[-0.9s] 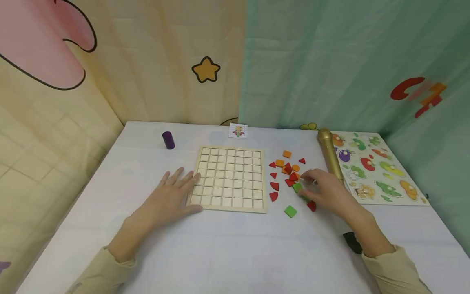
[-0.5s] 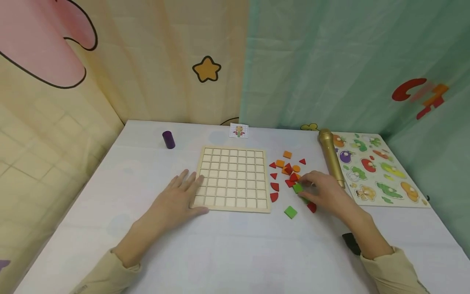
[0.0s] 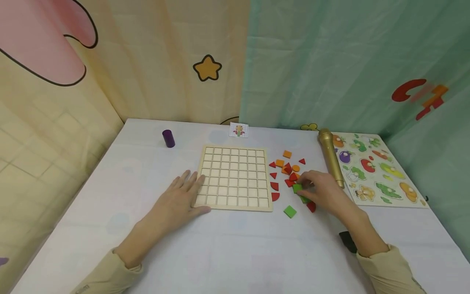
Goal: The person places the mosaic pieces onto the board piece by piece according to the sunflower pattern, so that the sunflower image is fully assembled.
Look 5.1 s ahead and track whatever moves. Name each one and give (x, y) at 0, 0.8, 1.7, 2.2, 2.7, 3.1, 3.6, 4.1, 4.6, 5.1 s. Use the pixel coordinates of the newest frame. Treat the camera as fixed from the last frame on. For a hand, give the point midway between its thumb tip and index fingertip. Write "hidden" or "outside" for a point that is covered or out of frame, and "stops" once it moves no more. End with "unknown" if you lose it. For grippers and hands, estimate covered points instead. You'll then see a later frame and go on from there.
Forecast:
green square tile: (297, 188) (276, 184) (234, 181) stops
right hand: (297, 191) (277, 186) (233, 180) (231, 182) (232, 182) (237, 179) (276, 176) (302, 194) stops

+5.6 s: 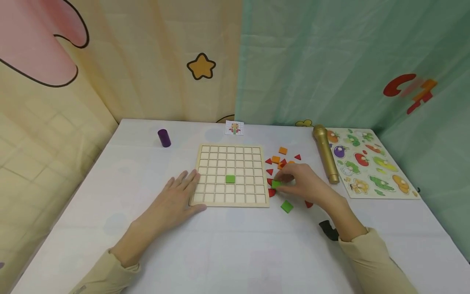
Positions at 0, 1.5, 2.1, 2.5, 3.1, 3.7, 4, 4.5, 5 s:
green square tile: (276, 185) (230, 187) stops
green square tile: (287, 207) (287, 207) (287, 207) (287, 207) (285, 206) (285, 206) (281, 205) (251, 195) (231, 198)
right hand: (274, 187) (228, 187) (229, 185) (249, 186) (283, 203) (285, 209) (281, 207) (250, 199) (230, 201)

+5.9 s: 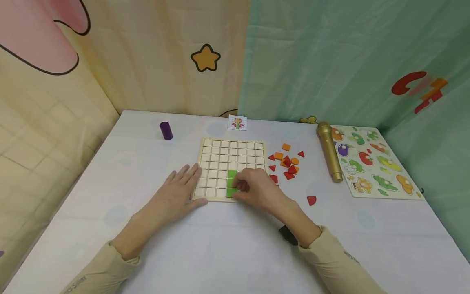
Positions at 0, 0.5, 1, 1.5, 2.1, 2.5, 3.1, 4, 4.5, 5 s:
orange square tile: (284, 163) (284, 163) (284, 163) (284, 163) (285, 163) (285, 163) (251, 160) (234, 166) stops
red wedge tile: (287, 162) (287, 162) (287, 162) (281, 170) stops
right hand: (231, 193) (265, 167) (287, 161) (283, 164) (283, 165) (283, 165) (249, 161) (231, 167) (231, 166) (243, 158)

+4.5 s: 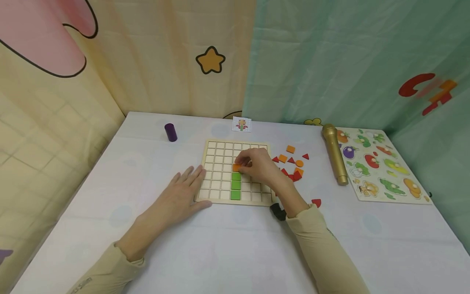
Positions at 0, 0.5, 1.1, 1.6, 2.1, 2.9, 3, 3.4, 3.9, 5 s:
orange square tile: (283, 158) hidden hidden (283, 158) (264, 154) (230, 159) stops
right hand: (235, 168) (247, 160) (278, 155) (281, 158) (261, 154) (226, 160) (226, 160) (225, 161) (226, 160) (291, 150)

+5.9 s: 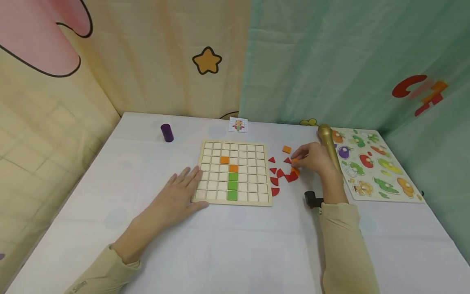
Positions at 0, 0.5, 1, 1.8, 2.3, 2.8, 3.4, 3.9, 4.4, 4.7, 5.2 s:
orange round tile: (295, 163) (284, 150) (253, 153) (236, 159) stops
right hand: (291, 162) (282, 149) (251, 150) (233, 156) (234, 158) (236, 161) (235, 164) (238, 161) (270, 151) (284, 146) (280, 147)

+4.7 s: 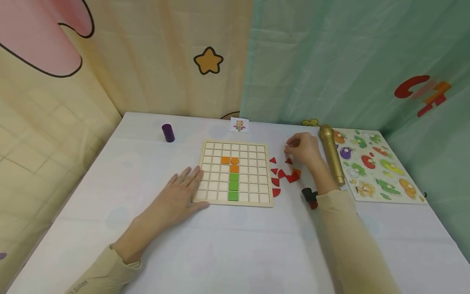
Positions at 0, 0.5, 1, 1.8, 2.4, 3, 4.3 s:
orange square tile: (288, 150) (283, 148) (250, 147) (236, 153) stops
right hand: (286, 147) (281, 148) (247, 149) (233, 153) (239, 151) (288, 163) (292, 171)

